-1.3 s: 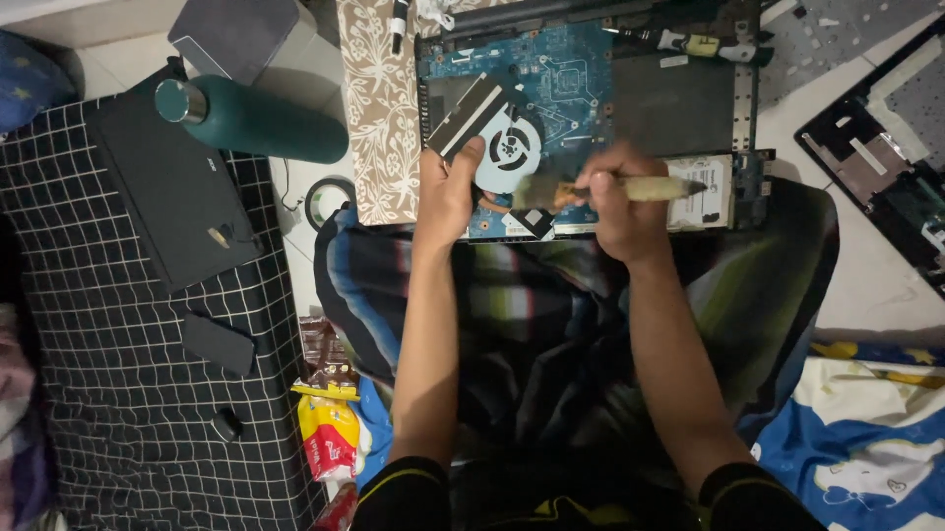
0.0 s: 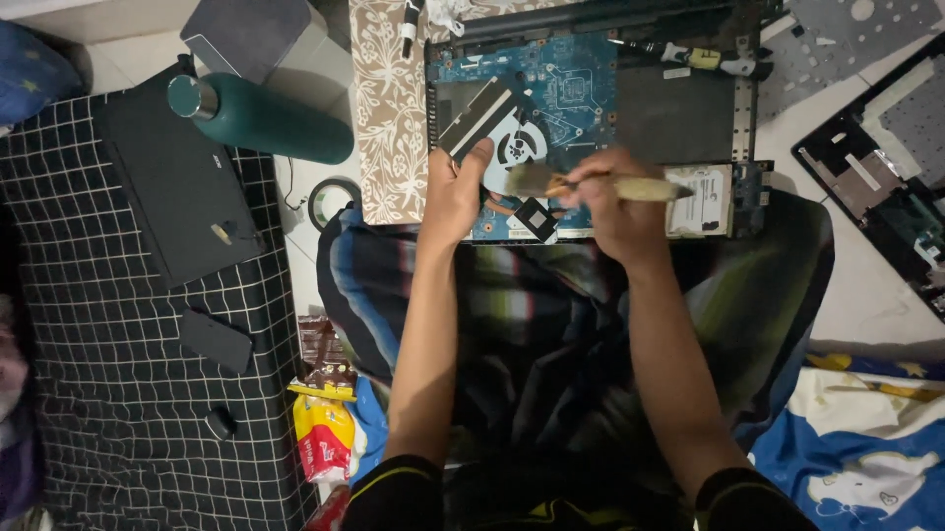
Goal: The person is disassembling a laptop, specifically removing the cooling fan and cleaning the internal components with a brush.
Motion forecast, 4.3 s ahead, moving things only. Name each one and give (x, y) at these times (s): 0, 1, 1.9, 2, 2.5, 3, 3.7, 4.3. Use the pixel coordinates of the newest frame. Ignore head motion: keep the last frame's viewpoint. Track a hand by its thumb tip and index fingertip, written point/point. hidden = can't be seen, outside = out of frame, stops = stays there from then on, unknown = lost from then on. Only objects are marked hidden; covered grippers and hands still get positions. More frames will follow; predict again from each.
laptop cooling fan with heatsink: (501, 143) (500, 141) (490, 160) (498, 158) (533, 133) (509, 126) (472, 136) (480, 140)
wooden-handled paintbrush: (594, 186) (585, 180) (579, 120) (564, 129) stops
yellow and black screwdriver: (700, 59) (700, 59) (700, 59) (700, 59) (700, 59) (700, 59) (694, 58) (610, 137)
left hand: (489, 138)/(505, 164) (487, 139)/(502, 163) (477, 143)/(477, 137) (481, 138)/(480, 134) (515, 152)/(479, 90) (492, 157)/(480, 159) (466, 131)/(425, 105) (449, 144)/(434, 110)
right hand: (586, 176)/(576, 177) (579, 174)/(564, 174) (544, 190)/(559, 117) (544, 201)/(546, 136) (552, 176)/(554, 163) (533, 186)/(525, 175) (712, 74)/(724, 51) (660, 130)/(614, 178)

